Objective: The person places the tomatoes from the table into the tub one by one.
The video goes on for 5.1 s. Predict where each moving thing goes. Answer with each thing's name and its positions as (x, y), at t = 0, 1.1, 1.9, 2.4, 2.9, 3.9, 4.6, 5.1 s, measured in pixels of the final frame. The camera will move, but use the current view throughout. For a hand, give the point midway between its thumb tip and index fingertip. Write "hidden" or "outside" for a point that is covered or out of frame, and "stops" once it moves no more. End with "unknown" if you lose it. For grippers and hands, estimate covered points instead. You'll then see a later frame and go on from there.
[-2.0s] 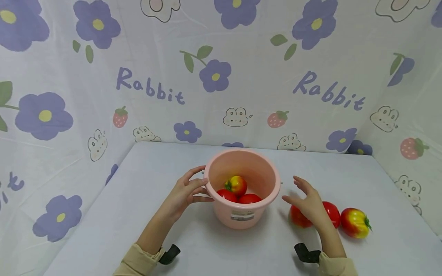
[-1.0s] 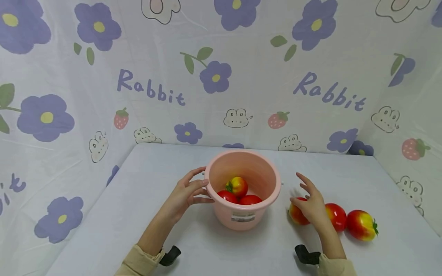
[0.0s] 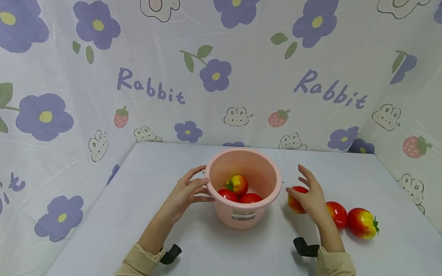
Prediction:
red-yellow tomato: (299, 199) (303, 167) (286, 150) (270, 144) (255, 141) (230, 146) (227, 181) (227, 181)
right hand: (290, 172) (295, 141) (278, 125) (263, 119) (247, 117) (224, 120) (233, 121) (246, 123)

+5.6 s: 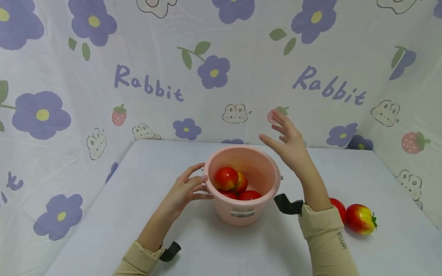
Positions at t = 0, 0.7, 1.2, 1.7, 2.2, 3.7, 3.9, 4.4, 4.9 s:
red-yellow tomato: (335, 211) (335, 211) (335, 211) (335, 211) (328, 212) (319, 194) (317, 188) (309, 170) (295, 153)
right hand: (266, 125) (287, 142) (302, 157) (316, 174) (314, 181) (309, 165) (307, 160) (300, 142) (285, 127)

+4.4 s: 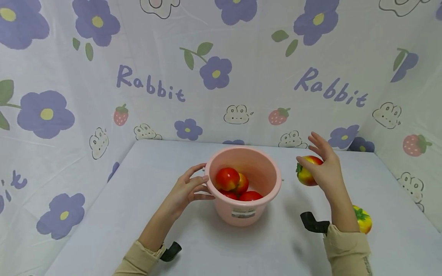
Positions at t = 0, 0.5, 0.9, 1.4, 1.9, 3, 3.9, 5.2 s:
red-yellow tomato: (310, 171) (296, 154) (282, 146) (268, 142) (255, 141) (255, 180) stops
right hand: (301, 143) (286, 128) (273, 122) (259, 118) (246, 118) (259, 123) (285, 139) (345, 183)

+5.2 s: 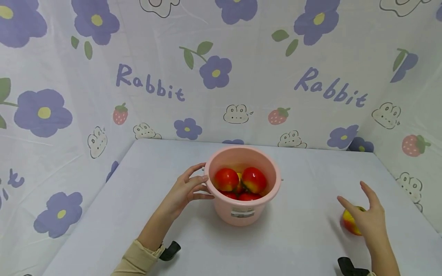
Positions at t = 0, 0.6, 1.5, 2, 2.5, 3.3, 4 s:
red-yellow tomato with green stem: (354, 221) (351, 218) (350, 210) (341, 194) (328, 171) (299, 139) hidden
right hand: (345, 183) (348, 193) (340, 186) (331, 170) (320, 151) (291, 123) unknown

